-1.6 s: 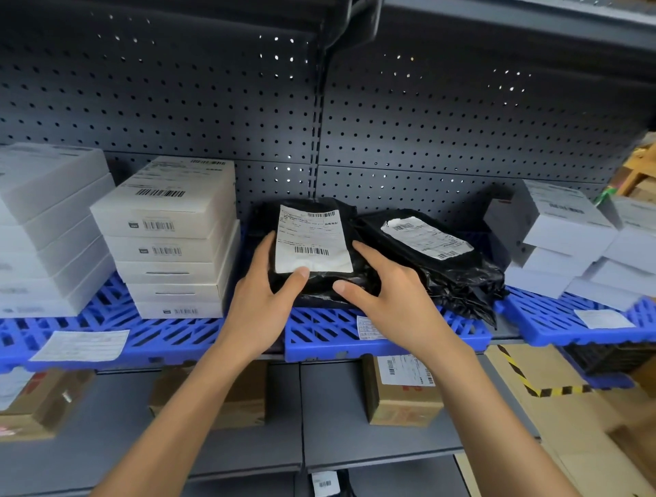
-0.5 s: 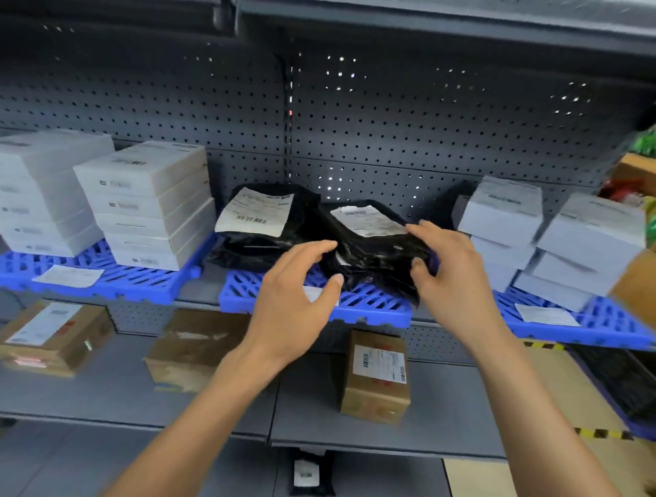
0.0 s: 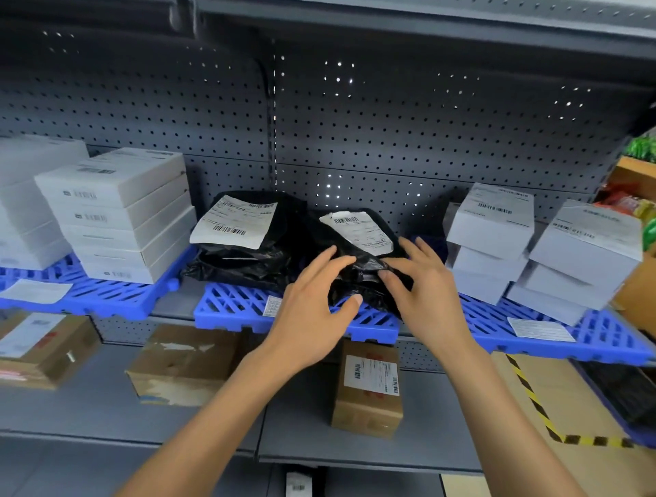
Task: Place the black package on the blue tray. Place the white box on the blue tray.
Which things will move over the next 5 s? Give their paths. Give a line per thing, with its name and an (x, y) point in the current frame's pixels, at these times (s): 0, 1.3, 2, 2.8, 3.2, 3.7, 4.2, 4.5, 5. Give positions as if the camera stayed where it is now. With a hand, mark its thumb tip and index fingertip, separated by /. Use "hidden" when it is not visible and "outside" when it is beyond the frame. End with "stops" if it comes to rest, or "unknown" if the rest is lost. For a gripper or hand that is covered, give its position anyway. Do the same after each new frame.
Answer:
white box with shipping label: (589, 242) (589, 242) (589, 242) (589, 242) (589, 242) (589, 242) (589, 242) (589, 242) (618, 248)
white box: (569, 282) (569, 282) (569, 282) (569, 282) (569, 282) (569, 282) (569, 282) (569, 282) (595, 294)
white box: (549, 305) (549, 305) (549, 305) (549, 305) (549, 305) (549, 305) (549, 305) (549, 305) (575, 312)
left hand: (360, 293)/(358, 253) (351, 287)/(339, 243) (354, 306)/(342, 255) (362, 410)/(377, 400) (456, 395)/(459, 336) (555, 347)/(544, 295) (546, 320)/(548, 284) (549, 323)/(556, 291) (607, 319)/(573, 256)
right hand: (384, 272)/(375, 259) (367, 298)/(372, 248) (377, 319)/(399, 260) (396, 479)/(401, 425) (505, 484)/(505, 426) (627, 375)/(647, 333) (565, 309)/(630, 266) (565, 308)/(600, 269) (600, 314)/(609, 298)

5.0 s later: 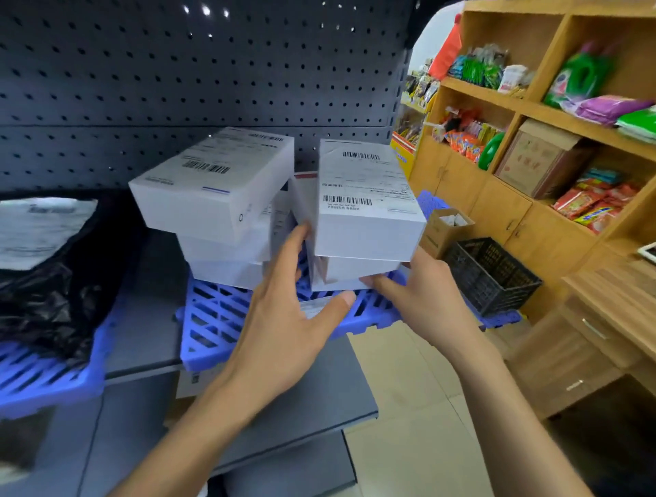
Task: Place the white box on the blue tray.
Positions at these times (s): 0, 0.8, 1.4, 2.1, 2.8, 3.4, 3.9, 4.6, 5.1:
white box with shipping label: (365, 199) (352, 190) (357, 190) (373, 191) (372, 184) (372, 181) (369, 182) (366, 181) (363, 182)
white box: (354, 258) (352, 250) (358, 250) (375, 253) (375, 249) (375, 249) (371, 248) (369, 245) (366, 247)
white box: (343, 282) (348, 279) (356, 278) (375, 280) (377, 279) (378, 280) (375, 280) (373, 279) (369, 280)
left hand: (350, 295)/(312, 220) (328, 247)/(330, 231) (339, 268)/(337, 246) (358, 266)/(336, 222) (362, 231)/(344, 187) (365, 225)/(349, 188) (344, 230)/(343, 208) (357, 264)/(349, 222) (345, 268)/(329, 237)
right hand: (372, 276)/(375, 257) (369, 264)/(375, 215) (378, 259)/(372, 237) (402, 253)/(412, 191) (408, 216)/(398, 200) (408, 223)/(401, 205) (405, 229)/(393, 214) (391, 252)/(391, 215) (389, 262)/(387, 232)

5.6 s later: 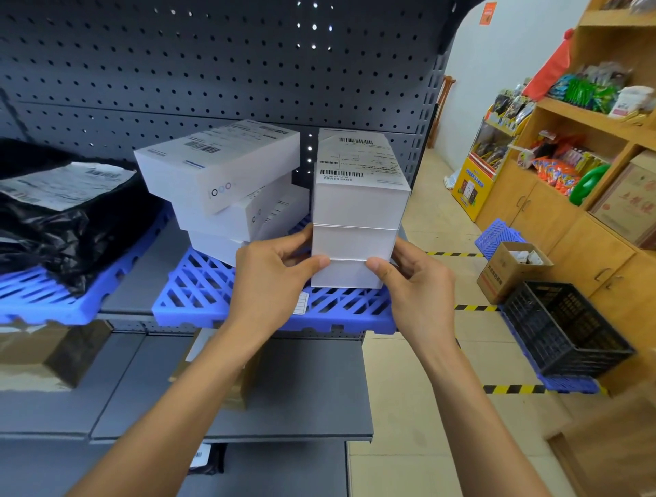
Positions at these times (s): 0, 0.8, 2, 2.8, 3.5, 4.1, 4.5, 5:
white box: (354, 242) (333, 230) stops
white box: (348, 274) (313, 265) stops
white box with barcode label: (217, 164) (217, 164) (217, 164) (220, 165) (231, 166) (229, 168) (200, 164) (221, 165)
white box: (230, 216) (230, 216) (230, 216) (228, 227) (235, 227) (231, 231) (194, 228) (215, 228)
white box: (217, 247) (217, 247) (217, 247) (221, 253) (228, 254) (228, 258) (192, 256) (212, 257)
left hand: (322, 259)/(316, 225) (272, 261)/(277, 233) (194, 236)/(197, 198) (183, 230)/(191, 213) (192, 235)/(206, 207) (190, 240)/(198, 211) (161, 209)/(155, 164) (171, 208)/(179, 177)
right hand: (374, 261)/(378, 229) (369, 281)/(392, 235) (230, 238)/(261, 182) (249, 242)/(262, 191) (260, 244)/(268, 196) (268, 252)/(266, 197) (218, 211)/(229, 192) (255, 203)/(262, 224)

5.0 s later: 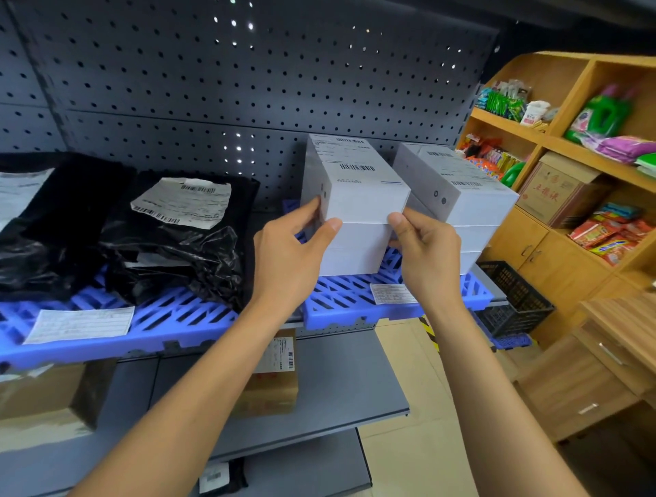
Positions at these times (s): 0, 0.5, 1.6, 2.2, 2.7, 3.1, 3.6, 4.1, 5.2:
white box with shipping label: (456, 184) (456, 184) (456, 184) (456, 184) (460, 184) (444, 183) (435, 182) (434, 180) (422, 180)
white box: (461, 236) (461, 236) (461, 236) (461, 236) (456, 234) (442, 234) (432, 236) (432, 233) (418, 235)
white box: (466, 261) (466, 261) (466, 261) (466, 261) (463, 257) (451, 258) (442, 259) (440, 257) (425, 259)
white box with barcode label: (357, 179) (356, 177) (357, 175) (357, 175) (356, 175) (359, 177) (361, 179) (371, 179) (372, 177)
white box: (351, 236) (352, 235) (354, 233) (354, 233) (354, 233) (358, 235) (361, 237) (370, 236) (372, 235)
white box: (346, 262) (349, 263) (351, 260) (351, 260) (353, 261) (357, 263) (359, 265) (367, 263) (368, 262)
left hand: (334, 220)/(328, 192) (335, 217)/(328, 198) (355, 206)/(317, 167) (324, 151)/(360, 158) (315, 172)/(353, 177) (322, 176)/(357, 179) (324, 180)/(352, 180) (331, 177)/(373, 183) (333, 179)/(376, 181)
right hand: (398, 211)/(388, 229) (395, 212)/(380, 218) (472, 223)/(481, 194) (516, 185)/(524, 162) (498, 181)/(461, 182) (483, 180)/(442, 179) (472, 182)/(437, 179) (478, 181)/(439, 179) (454, 182)/(424, 183)

